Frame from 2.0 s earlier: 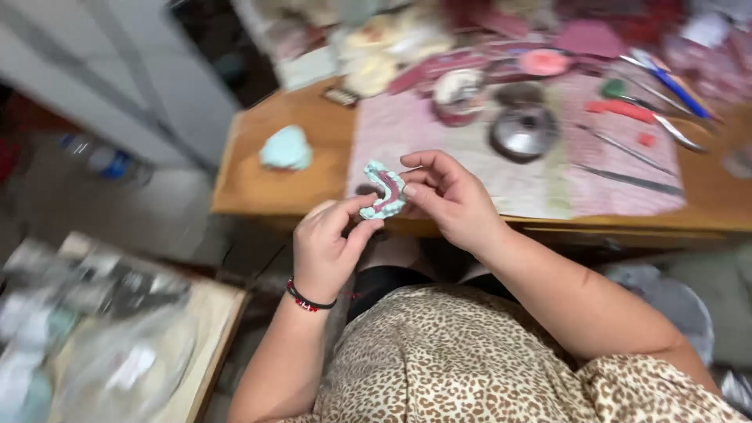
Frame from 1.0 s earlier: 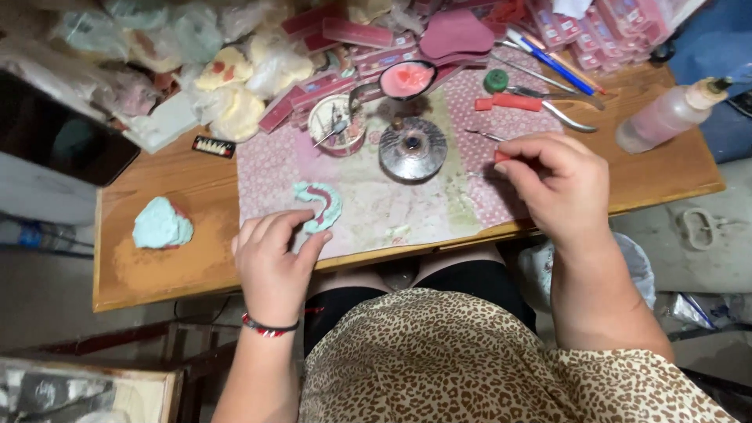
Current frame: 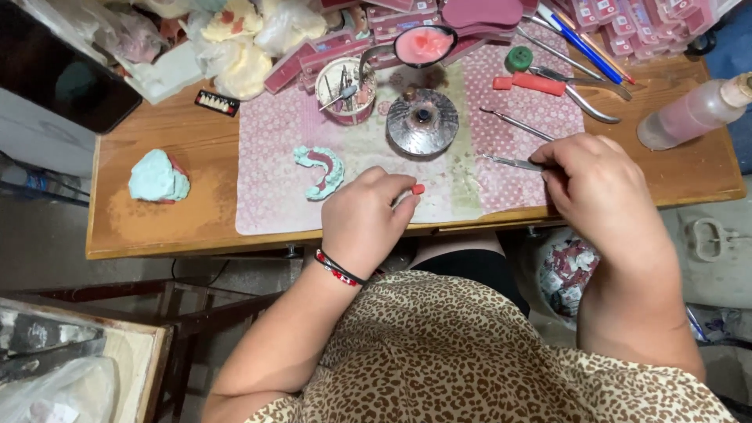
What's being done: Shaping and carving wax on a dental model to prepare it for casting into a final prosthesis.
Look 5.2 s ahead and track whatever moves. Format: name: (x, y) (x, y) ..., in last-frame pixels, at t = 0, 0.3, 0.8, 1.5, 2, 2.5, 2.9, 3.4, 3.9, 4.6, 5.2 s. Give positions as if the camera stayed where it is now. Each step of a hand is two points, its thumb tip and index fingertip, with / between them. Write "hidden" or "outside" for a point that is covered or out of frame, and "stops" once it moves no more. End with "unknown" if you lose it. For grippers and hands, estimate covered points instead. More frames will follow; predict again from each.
flat-handled metal scalpel: (519, 163) (529, 176) (440, 201) (432, 202) (431, 202) (432, 198) (490, 174) (512, 163) stops
small red wax piece: (418, 188) (418, 192) (414, 190) (411, 193) (411, 190) (408, 189) (391, 203) (393, 223) (395, 225) (393, 229) hidden
left hand: (414, 195)/(414, 188) (419, 195)/(414, 191) (414, 191)/(408, 185) (411, 194)/(406, 190) (412, 190)/(404, 191) (411, 191)/(404, 189) (395, 203)/(396, 190) (404, 216)/(402, 208) (403, 221)/(404, 217) (414, 230)/(405, 217) (421, 245)/(417, 233)
right hand: (549, 173)/(540, 158) (551, 185)/(539, 177) (461, 228)/(448, 204) (455, 227)/(439, 205) (453, 229)/(443, 211) (454, 216)/(444, 200) (496, 179)/(500, 169) (412, 213)/(409, 212) (410, 219)/(410, 224) (422, 215)/(411, 196) (414, 239)/(413, 235)

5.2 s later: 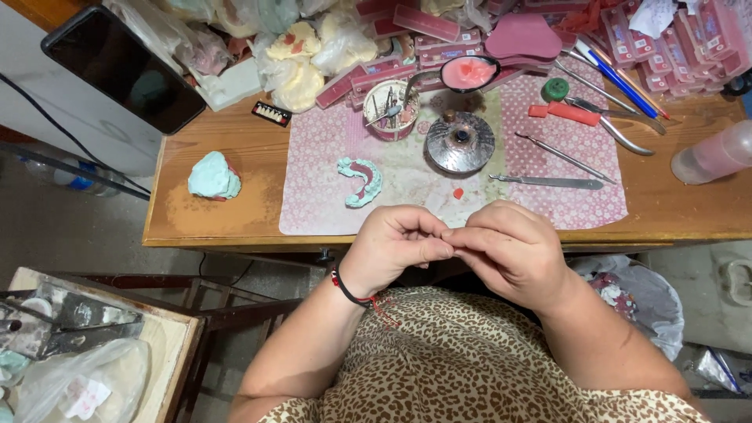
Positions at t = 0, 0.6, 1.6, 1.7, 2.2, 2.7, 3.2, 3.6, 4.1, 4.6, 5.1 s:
U-shaped light blue dental model: (364, 181) (364, 181) (364, 181) (359, 180) (339, 176) (337, 177) (336, 176) (337, 177) (338, 177) (358, 188) (363, 187)
small red wax piece: hidden hidden (472, 126) (460, 134) (405, 165) (355, 193) (355, 192) (354, 191) (353, 190) (349, 171) (349, 171)
left hand: (453, 251)/(450, 241) (465, 258)/(458, 247) (358, 215)/(345, 191) (359, 213)/(346, 191) (346, 210)/(337, 197) (344, 209)/(336, 198) (346, 208)/(336, 198) (346, 210)/(335, 199) (346, 208)/(337, 196) (332, 197)/(340, 179) (381, 212)/(340, 148)
right hand: (451, 242)/(450, 239) (457, 252)/(457, 245) (468, 128)/(477, 117) (454, 136)/(463, 127) (349, 188)/(355, 185) (357, 200)/(358, 191) (355, 200)/(360, 192) (347, 193)/(355, 193) (361, 199)/(355, 183) (471, 187)/(466, 175) (464, 194)/(463, 192)

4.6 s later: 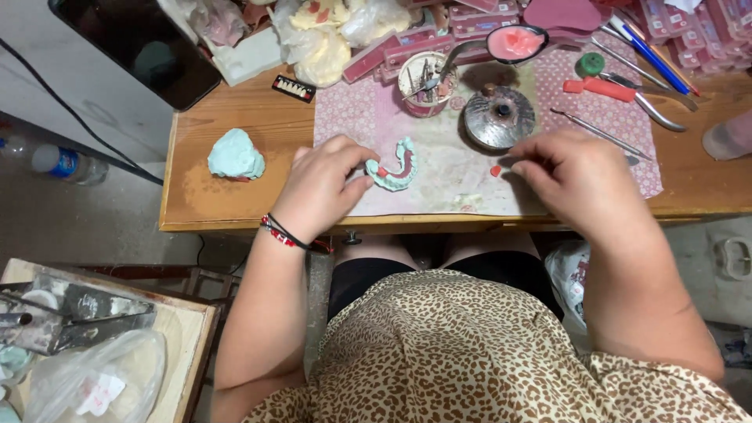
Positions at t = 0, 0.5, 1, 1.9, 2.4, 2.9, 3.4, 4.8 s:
flat-handled metal scalpel: (631, 160) (631, 160) (631, 160) (631, 160) (607, 156) (657, 152) (604, 187) (588, 186)
tiny red wax offcut: (495, 170) (501, 175) (550, 158) (640, 127) stops
short red wax block: (572, 86) (572, 86) (572, 86) (542, 178) (539, 176) (532, 177) (534, 176) (540, 176)
left hand: (369, 179)/(377, 161) (421, 194)/(380, 128) (395, 183)/(386, 116) (548, 195)/(546, 172) (547, 187)/(532, 178) (541, 182)/(530, 182) stops
right hand: (518, 167)/(513, 155) (508, 175)/(507, 172) (620, 133)/(620, 131) (552, 179)/(554, 173) (609, 165)/(601, 151) (628, 172)/(631, 152) (575, 218)/(567, 197) (578, 222)/(569, 206)

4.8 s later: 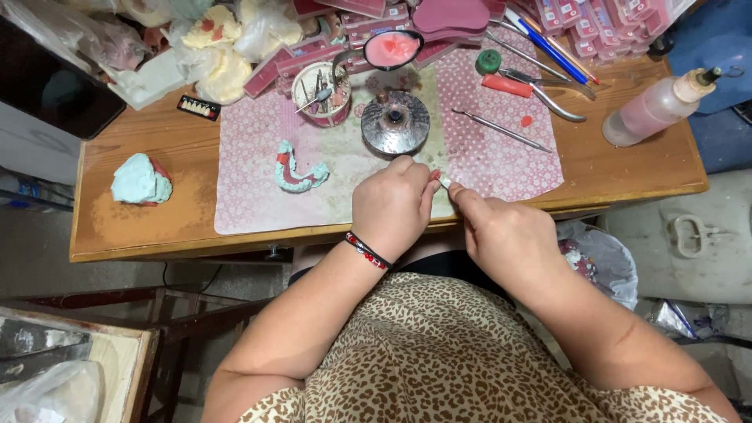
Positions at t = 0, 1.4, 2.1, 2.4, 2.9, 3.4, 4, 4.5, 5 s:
flat-handled metal scalpel: (450, 186) (505, 158) stops
tiny red wax offcut: (526, 121) (526, 121) (477, 77) hidden hidden hidden hidden hidden hidden
short red wax block: (435, 175) (442, 170) (434, 170) (434, 170) (433, 171) (403, 209) hidden hidden (370, 215)
left hand: (433, 183)/(423, 187) (441, 187)/(447, 177) (441, 200)/(440, 197) (439, 202)/(434, 201) (423, 223)/(387, 238) (411, 217)/(411, 194) (385, 215)/(385, 198) (381, 212)/(382, 198) (376, 216)/(372, 201)
right hand: (471, 219)/(462, 203) (447, 193)/(448, 178) (477, 83)/(486, 75) (379, 44)/(378, 28) (445, 181)/(438, 163) (409, 212)/(412, 198) (393, 208)/(391, 212) (387, 203)/(388, 207) (385, 210)/(380, 218)

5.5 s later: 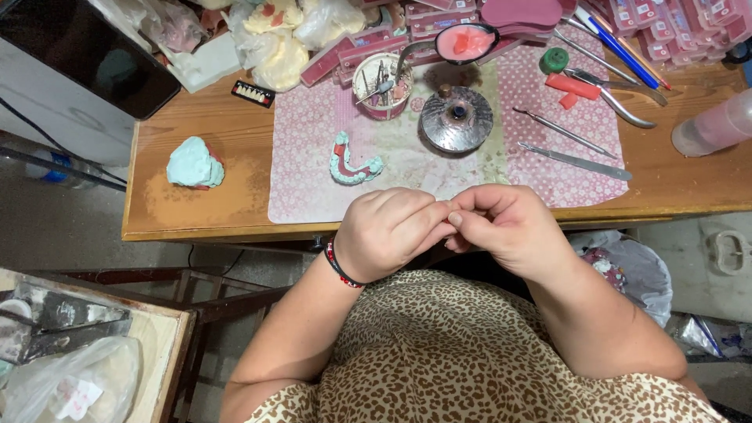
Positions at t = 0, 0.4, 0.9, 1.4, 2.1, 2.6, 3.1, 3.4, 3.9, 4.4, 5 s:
U-shaped light blue dental model: (351, 167) (351, 167) (351, 167) (351, 167) (351, 167) (347, 162) (335, 162) (335, 162) (336, 162) (336, 163) (340, 169)
small red wax piece: (340, 149) (340, 149) (340, 149) (340, 149) (340, 149) (340, 149) (340, 149) (340, 149) (340, 149) (340, 149) (325, 160)
short red wax block: (446, 208) (447, 205) (442, 226) (453, 168) (466, 99) (427, 122) hidden hidden hidden (347, 166) (352, 164)
left hand: (454, 218)/(448, 205) (448, 211)/(445, 188) (439, 231)/(440, 220) (443, 231)/(447, 222) (364, 192)/(317, 163) (357, 191)/(322, 104) (350, 190)/(318, 105) (351, 190)/(318, 105) (352, 189)/(320, 106) (352, 190)/(318, 107) (346, 197)/(320, 135)
right hand: (449, 220)/(445, 225) (454, 210)/(448, 210) (447, 230)/(441, 214) (442, 224)/(441, 223) (468, 104)/(469, 86) (431, 127)/(436, 119) (364, 169)/(369, 168) (363, 172)/(366, 167) (359, 175)/(364, 172) (363, 174)/(361, 167) (371, 173)/(359, 144)

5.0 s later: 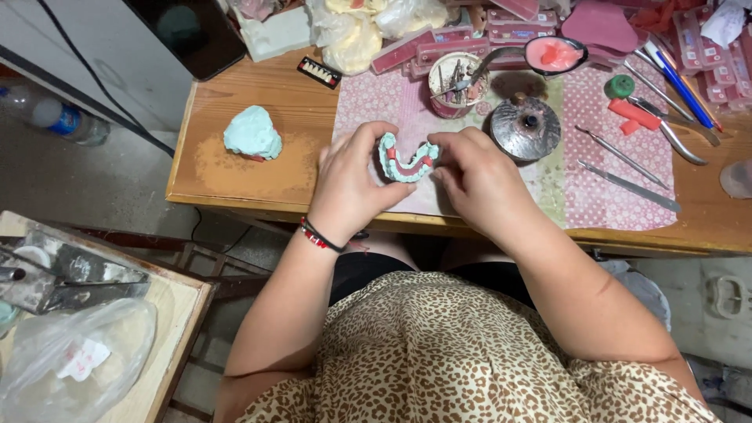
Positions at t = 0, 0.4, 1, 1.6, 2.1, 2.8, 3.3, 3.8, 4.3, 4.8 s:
U-shaped light blue dental model: (407, 163) (394, 170) (388, 175) (410, 186) (448, 183) outside outside outside outside outside
small red wax piece: (391, 153) (372, 155) (375, 161) (389, 162) (430, 158) outside outside outside outside outside
short red wax block: (427, 160) (417, 154) (409, 166) (427, 183) (460, 194) outside outside outside outside outside
left hand: (410, 192)/(394, 127) (409, 191)/(381, 143) (415, 199)/(370, 165) (441, 207)/(392, 135) (473, 212)/(446, 148) outside outside outside outside outside
right hand: (436, 172)/(432, 141) (416, 177)/(407, 141) (410, 179)/(400, 143) (431, 193)/(439, 160) (711, 227)/(719, 263) outside unknown

